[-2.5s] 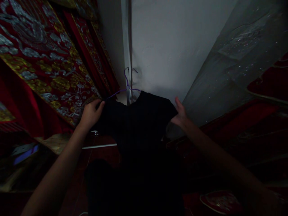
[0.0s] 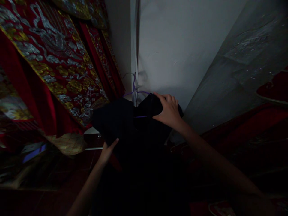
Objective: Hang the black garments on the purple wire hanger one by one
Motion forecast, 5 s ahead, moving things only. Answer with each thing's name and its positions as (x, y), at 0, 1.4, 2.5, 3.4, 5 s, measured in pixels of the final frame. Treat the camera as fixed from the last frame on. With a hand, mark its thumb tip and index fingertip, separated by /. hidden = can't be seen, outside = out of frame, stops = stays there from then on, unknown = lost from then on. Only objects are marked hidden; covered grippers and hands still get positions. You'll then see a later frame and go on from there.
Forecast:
black short-sleeved dress: (134, 135) (136, 132) (142, 129) (142, 127) (137, 132)
purple wire hanger: (135, 97) (148, 95) stops
left hand: (119, 138)/(117, 135) (126, 152)/(130, 153) (143, 161)/(145, 161) (149, 157)/(147, 160) (106, 137)/(106, 131)
right hand: (154, 114)/(155, 93) (141, 143)/(142, 152) (143, 150)/(143, 160) (155, 104)/(154, 110) (145, 143)/(144, 151)

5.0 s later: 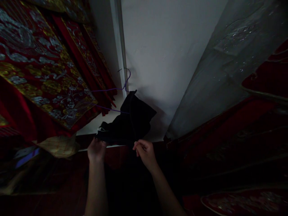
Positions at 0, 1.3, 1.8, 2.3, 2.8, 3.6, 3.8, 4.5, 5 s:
black short-sleeved dress: (128, 131) (135, 151) (128, 139) (131, 139) (135, 135) (132, 140) (130, 139) (136, 131) (137, 130)
left hand: (97, 137)/(97, 132) (127, 159)/(130, 155) (118, 143)/(121, 138) (103, 136)/(102, 137) (96, 129)/(94, 130) (100, 127)/(101, 128) (101, 107)/(105, 102) (105, 99)/(106, 102) (107, 97)/(109, 99)
right hand: (134, 142)/(134, 150) (144, 122)/(135, 120) (135, 105)/(133, 108) (148, 110)/(147, 112) (151, 109)/(152, 112) (148, 112)/(147, 115) (144, 115)/(143, 118) (167, 103)/(169, 92) unknown

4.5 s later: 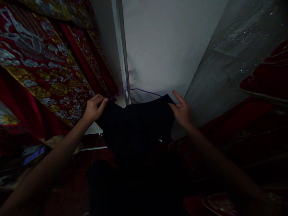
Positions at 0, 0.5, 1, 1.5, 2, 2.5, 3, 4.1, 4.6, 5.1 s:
black short-sleeved dress: (137, 131) (138, 130) (135, 130) (140, 121) (126, 147) (122, 148) (131, 121) (131, 127) stops
purple wire hanger: (128, 94) (127, 96) (128, 95) (142, 81) (117, 121) (102, 118) (117, 83) (123, 97) stops
left hand: (107, 100)/(108, 103) (109, 98)/(111, 100) (106, 100)/(109, 95) (108, 94)/(111, 90) (119, 120)/(122, 115) (100, 114)/(101, 114) (119, 125)/(124, 114) (136, 150)/(124, 138) (136, 152)/(134, 145) (133, 160)/(135, 163)

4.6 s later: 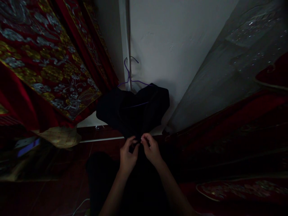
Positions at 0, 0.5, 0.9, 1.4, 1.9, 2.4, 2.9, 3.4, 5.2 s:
black short-sleeved dress: (134, 120) (133, 120) (134, 122) (133, 123) (129, 116) (131, 135) (136, 138) (125, 131) (138, 119)
left hand: (137, 144)/(136, 137) (135, 152)/(136, 154) (130, 106)/(133, 99) (125, 88)/(125, 89) unknown
right hand: (142, 138)/(141, 140) (142, 96)/(141, 98) (139, 95)/(137, 96) (133, 101)/(130, 102) (127, 115)/(125, 116) (130, 131)/(128, 122) (138, 121)/(138, 119) (136, 103)/(135, 105) (169, 86)/(156, 94)

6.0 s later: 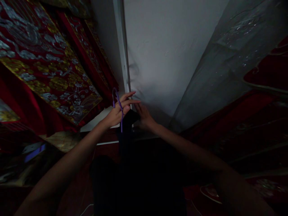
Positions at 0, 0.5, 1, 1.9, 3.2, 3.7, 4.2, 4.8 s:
black short-sleeved dress: (127, 135) (132, 118) (131, 131) (130, 126) (127, 126) (126, 127) (136, 121) (134, 121)
purple wire hanger: (123, 119) (143, 83) (127, 96) (131, 90) stops
left hand: (131, 108)/(140, 104) (105, 108)/(115, 110) (116, 135)/(115, 133) (121, 150)/(120, 149) unknown
right hand: (132, 124)/(131, 103) (151, 103)/(159, 86) (147, 111)/(149, 93) (145, 126)/(144, 127) (135, 134)/(134, 137) (142, 132)/(143, 136) (140, 139)/(139, 143) (139, 120)/(138, 123)

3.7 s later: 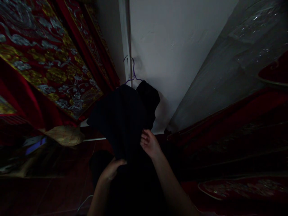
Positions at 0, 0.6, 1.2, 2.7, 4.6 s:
black short-sleeved dress: (127, 123) (137, 117) (136, 118) (138, 118) (131, 137)
left hand: (127, 160)/(126, 156) (137, 141)/(133, 132) (138, 141)/(139, 143) (112, 122)/(112, 124) (114, 145)/(111, 150)
right hand: (143, 129)/(144, 132) (142, 136)/(140, 139) (141, 117)/(140, 119) (141, 130)/(140, 131) unknown

